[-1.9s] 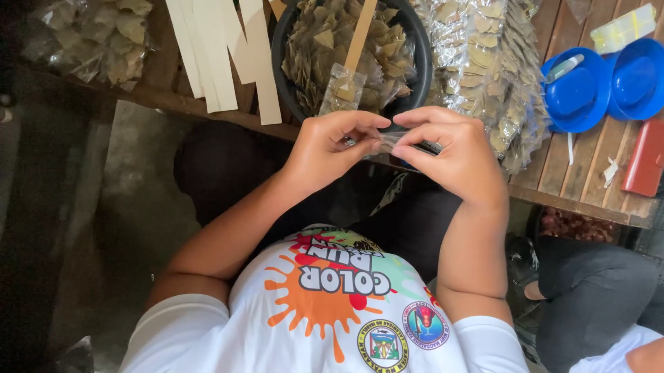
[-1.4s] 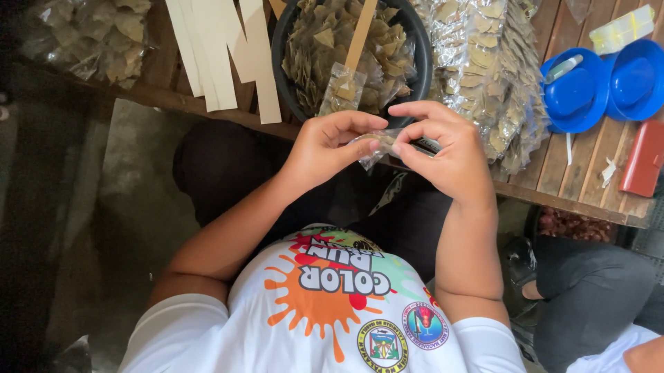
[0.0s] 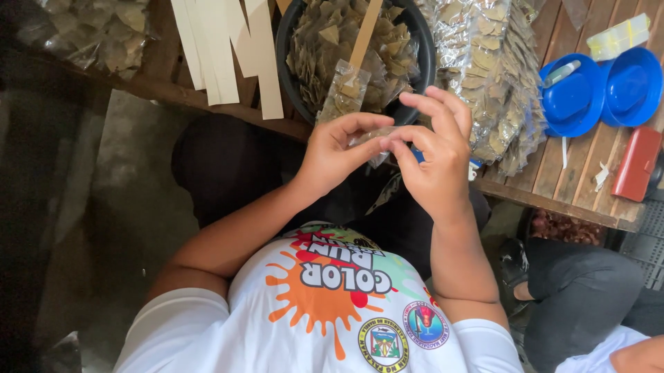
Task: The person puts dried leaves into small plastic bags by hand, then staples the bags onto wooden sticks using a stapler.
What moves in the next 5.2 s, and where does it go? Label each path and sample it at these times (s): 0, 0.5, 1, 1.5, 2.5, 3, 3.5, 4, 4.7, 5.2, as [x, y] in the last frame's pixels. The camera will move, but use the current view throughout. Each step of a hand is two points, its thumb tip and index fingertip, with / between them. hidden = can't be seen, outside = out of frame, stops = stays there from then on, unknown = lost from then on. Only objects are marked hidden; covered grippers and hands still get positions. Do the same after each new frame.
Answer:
small plastic bag of dried leaves: [376, 143] [379, 140] [377, 147] [377, 151] [380, 142] [374, 134] [377, 141] [378, 149] [389, 137] [389, 139]
left hand: [390, 140]/[389, 121] [386, 135]/[382, 121] [378, 126]/[384, 120] [384, 135]/[387, 130] [382, 126]/[387, 119] [371, 114]/[374, 109] [373, 125]/[362, 101] [386, 129]/[376, 133] [385, 132]/[382, 135] [384, 131]/[383, 127]
right hand: [385, 133]/[392, 136] [387, 144]/[392, 135] [383, 141]/[388, 131] [383, 139]/[388, 139] [383, 145]/[393, 143] [382, 138]/[415, 115] [387, 129]/[420, 113] [381, 138]/[413, 119] [400, 129]/[424, 122] [407, 128]/[436, 129]

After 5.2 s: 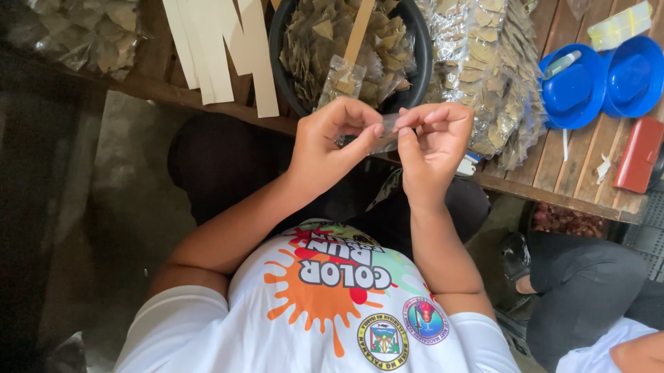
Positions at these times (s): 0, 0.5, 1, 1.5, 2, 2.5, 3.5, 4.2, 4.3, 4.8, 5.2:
small plastic bag of dried leaves: [385, 135] [382, 126] [381, 131] [372, 144] [380, 141] [376, 151] [380, 152] [385, 151] [381, 155] [326, 184] [335, 187]
wooden stick with stapled leaf bags: [349, 62] [349, 62] [349, 62] [349, 62] [349, 62] [349, 62] [349, 62] [349, 62] [349, 62] [349, 62] [360, 78]
left hand: [379, 127]/[379, 122] [381, 129]/[368, 81] [373, 123]/[369, 88] [365, 120]/[380, 104] [377, 132]/[381, 116] [373, 131]/[373, 129] [364, 123]/[364, 100] [379, 134]/[376, 139] [380, 137]/[375, 140] [302, 102]/[308, 96] [317, 107]/[308, 120]
right hand: [403, 123]/[432, 123] [397, 122]/[398, 116] [399, 124]/[403, 115] [399, 124]/[395, 126] [406, 125]/[402, 129] [410, 126]/[407, 134] [412, 131]/[404, 141] [391, 133]/[395, 121] [389, 132]/[390, 139] [338, 169]/[338, 167] [347, 170]/[349, 170]

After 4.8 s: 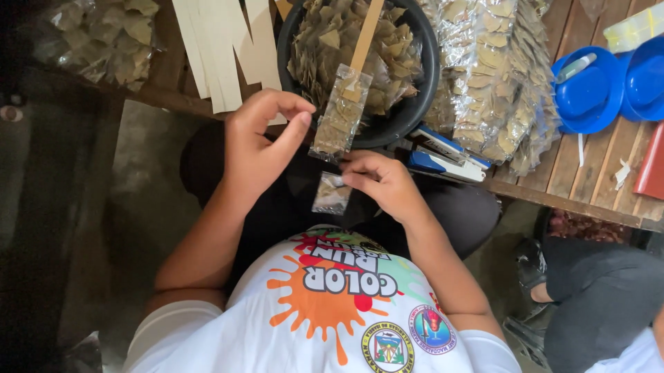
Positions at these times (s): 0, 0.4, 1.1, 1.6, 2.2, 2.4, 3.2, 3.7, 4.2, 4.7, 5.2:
small plastic bag of dried leaves: [332, 193] [340, 195] [385, 156] [378, 167] [378, 174] [379, 177] [379, 180] [383, 172] [385, 168] [385, 170] [384, 161]
wooden stick with stapled leaf bags: [354, 75] [364, 89] [398, 124] [401, 129] [399, 132] [400, 133] [398, 133] [405, 131] [402, 131] [403, 132] [397, 128]
blue and white stapler: [448, 159] [448, 159] [448, 159] [448, 159] [448, 159] [448, 159] [448, 159] [448, 159] [448, 159] [448, 159] [432, 159]
left hand: [306, 113]/[312, 108] [322, 118]/[313, 131] [359, 160]/[359, 155] [381, 155]/[379, 145] [382, 160]/[379, 152] [384, 163]/[380, 157] [380, 160]/[379, 162] [394, 180]/[385, 159] [385, 171]/[378, 166] [384, 173]/[377, 169] [381, 166]/[376, 163]
right hand: [344, 178]/[344, 175] [352, 179]/[354, 179] [404, 149]/[405, 150] [394, 153]/[401, 156] [395, 153]/[401, 157] [393, 153]/[401, 159] [391, 154]/[398, 158] [400, 152]/[405, 157] [403, 149]/[406, 154] [405, 152]/[406, 163] [406, 175]/[438, 136]

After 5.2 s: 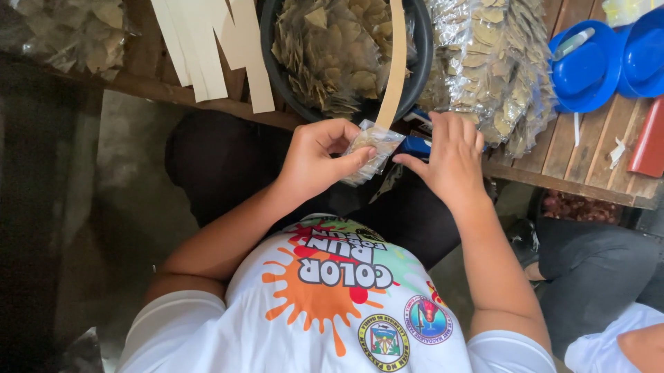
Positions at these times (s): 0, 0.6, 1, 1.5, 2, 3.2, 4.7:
small plastic bag of dried leaves: [376, 146] [378, 148] [383, 152] [376, 161] [376, 164] [367, 65] [354, 81]
wooden stick with stapled leaf bags: [388, 110] [392, 112] [402, 118] [415, 119] [426, 114] [369, 49] [356, 64]
blue and white stapler: [425, 143] [508, 143] [433, 151] [416, 153] [412, 152] [419, 129] [456, 162]
left hand: [372, 151]/[367, 148] [375, 154]/[364, 155] [377, 157]/[374, 155] [377, 162]/[374, 162] [381, 170]/[376, 155] [376, 59]/[384, 39] [422, 118]/[418, 115]
right hand: [399, 159]/[432, 118] [581, 145]/[493, 106] [495, 163]/[425, 127] [469, 130]/[421, 130] [448, 122]/[419, 135] [415, 120]/[433, 118] [436, 131]/[447, 122]

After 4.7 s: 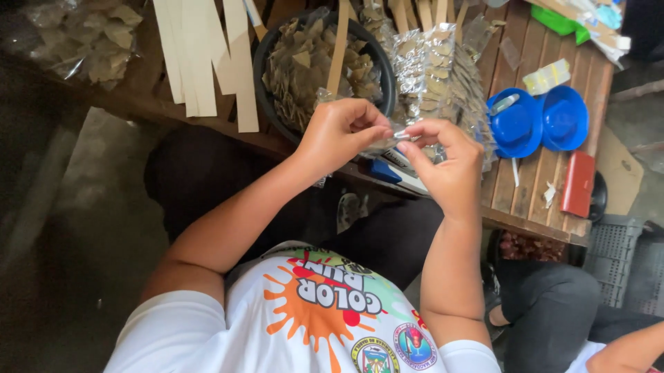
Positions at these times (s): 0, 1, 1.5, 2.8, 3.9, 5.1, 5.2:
small plastic bag of dried leaves: [390, 141] [402, 170] [395, 174] [355, 143] [351, 151] [355, 139] [356, 138]
left hand: [387, 131]/[384, 128] [402, 157]/[402, 150] [406, 157]/[406, 150] [355, 128]/[357, 123] [355, 125]/[362, 122] [349, 125]/[341, 97] [351, 126]/[344, 100]
right hand: [398, 141]/[407, 133] [407, 176]/[413, 166] [407, 175]/[412, 166] [370, 137]/[391, 125] [358, 143]/[363, 137] [367, 133]/[373, 135] [364, 134]/[371, 122]

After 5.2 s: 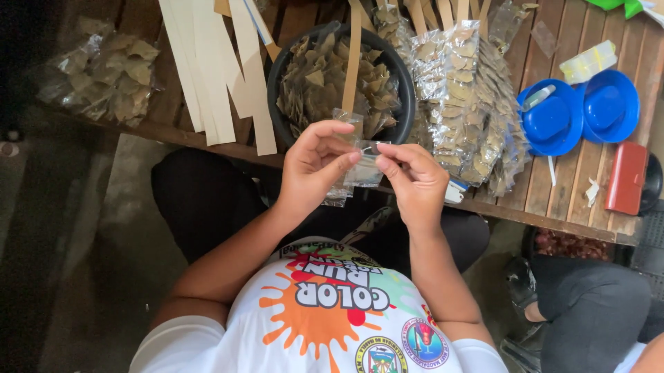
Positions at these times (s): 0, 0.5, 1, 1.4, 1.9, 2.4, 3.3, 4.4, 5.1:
wooden stick with stapled leaf bags: [348, 109] [348, 109] [348, 109] [348, 109] [348, 109] [348, 109] [346, 117] [382, 129] [381, 136]
small plastic bag of dried leaves: [365, 166] [367, 171] [370, 170] [366, 172] [371, 174] [365, 184] [365, 184] [363, 158] [360, 163]
left hand: [360, 155]/[351, 128] [359, 157]/[369, 145] [358, 159]/[368, 142] [357, 160]/[369, 148] [365, 162]/[365, 155] [371, 166]/[368, 165] [337, 148]/[326, 127] [353, 147]/[354, 143] [362, 159]/[351, 159]
right hand: [373, 159]/[380, 147] [397, 157]/[394, 157] [391, 161]/[394, 164] [379, 163]/[378, 151] [385, 162]/[384, 159] [376, 161]/[376, 157] [383, 165]/[382, 168] [378, 139]/[383, 142] [384, 149]/[391, 157]

